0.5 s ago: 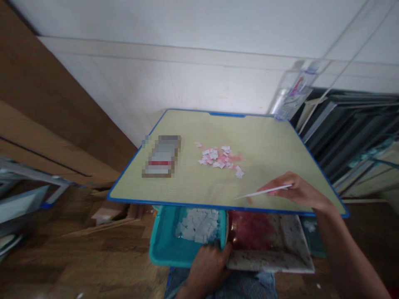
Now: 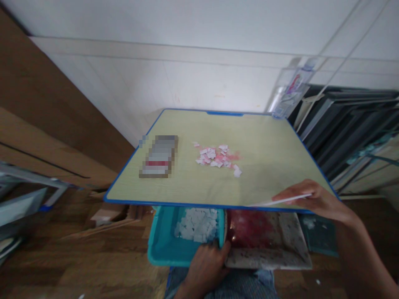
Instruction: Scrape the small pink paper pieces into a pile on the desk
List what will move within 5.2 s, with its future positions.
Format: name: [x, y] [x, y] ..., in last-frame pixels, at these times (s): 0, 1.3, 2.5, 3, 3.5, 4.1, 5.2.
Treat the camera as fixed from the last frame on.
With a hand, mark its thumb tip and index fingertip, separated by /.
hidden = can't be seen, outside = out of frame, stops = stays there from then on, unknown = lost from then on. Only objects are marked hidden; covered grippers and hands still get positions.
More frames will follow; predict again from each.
white scraper card: [284, 200] [263, 182] [239, 195] [219, 196] [267, 175] [274, 167] [228, 194]
right hand: [288, 205]/[276, 203] [267, 184]/[262, 183] [244, 199]/[237, 199] [223, 200]/[217, 201] [272, 181]/[264, 178] [278, 173]/[271, 171] [237, 196]/[225, 195]

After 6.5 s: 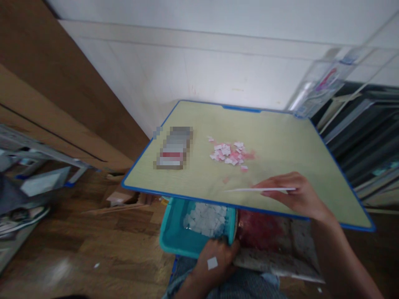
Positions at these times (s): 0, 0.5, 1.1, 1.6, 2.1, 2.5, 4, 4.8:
white scraper card: [261, 189] [232, 239] [273, 176] [252, 183] [280, 168] [277, 170] [273, 166] [237, 168]
left hand: [235, 264]/[235, 251] [233, 261]/[237, 243] [232, 269]/[236, 255] stops
right hand: [267, 197]/[258, 194] [239, 242]/[233, 252] [281, 182]/[272, 178] [265, 184]/[253, 181] [292, 173]/[280, 170] [290, 174]/[276, 172] [277, 170]/[266, 169] [244, 166]/[241, 173]

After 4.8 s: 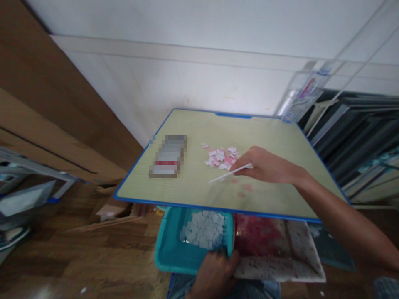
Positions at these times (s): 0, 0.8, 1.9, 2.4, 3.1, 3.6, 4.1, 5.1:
white scraper card: [231, 173] [223, 195] [267, 164] [255, 167] [224, 189] [262, 163] [260, 180] [267, 187]
right hand: [237, 171]/[235, 177] [229, 199]/[232, 206] [273, 166]/[267, 164] [261, 170]/[253, 168] [233, 190]/[235, 197] [264, 168]/[259, 167] [272, 178]/[260, 180] [273, 185]/[272, 186]

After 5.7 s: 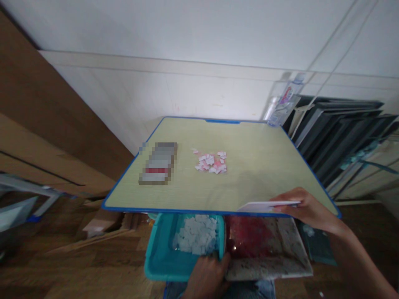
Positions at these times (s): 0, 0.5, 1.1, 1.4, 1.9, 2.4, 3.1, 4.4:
white scraper card: [268, 205] [258, 185] [246, 163] [242, 162] [217, 140] [217, 159] [244, 180] [257, 197]
pile of small pink and white paper pieces: [212, 163] [212, 163] [212, 163] [212, 166] [212, 169] [213, 170] [211, 174] [211, 174]
left hand: [224, 282]/[227, 259] [223, 284]/[226, 266] [222, 287]/[227, 267] [224, 287]/[227, 267] [223, 276]/[227, 265] [222, 271]/[228, 265] [221, 276]/[227, 264] [223, 286]/[226, 265]

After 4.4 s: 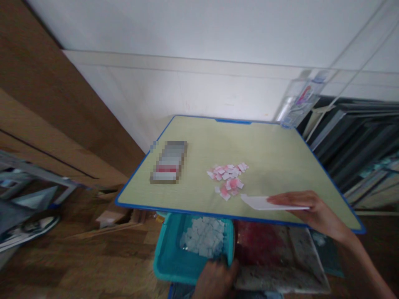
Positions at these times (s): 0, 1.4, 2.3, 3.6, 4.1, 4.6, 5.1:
white scraper card: [272, 203] [237, 215] [243, 218] [237, 197] [284, 187] [260, 188] [260, 189]
right hand: [285, 212]/[271, 207] [253, 218]/[236, 217] [257, 223]/[239, 220] [243, 195]/[245, 199] [289, 193]/[287, 193] [264, 193]/[258, 191] [268, 190]/[263, 193]

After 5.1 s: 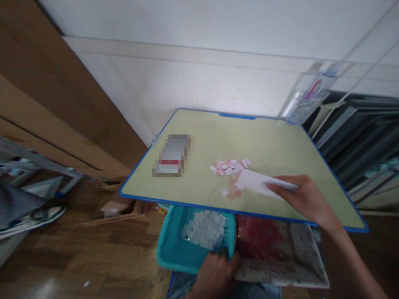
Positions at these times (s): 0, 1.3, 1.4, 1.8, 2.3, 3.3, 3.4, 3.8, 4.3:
white scraper card: [264, 184] [259, 184] [268, 191] [270, 187] [276, 188] [281, 189] [281, 193] [293, 196] [292, 190]
right hand: [272, 186]/[267, 189] [264, 190]/[256, 186] [274, 196]/[264, 193] [274, 192]/[268, 191] [282, 194]/[275, 191] [288, 197]/[281, 193] [287, 200]/[279, 196] [300, 204]/[293, 200] [300, 199]/[292, 195]

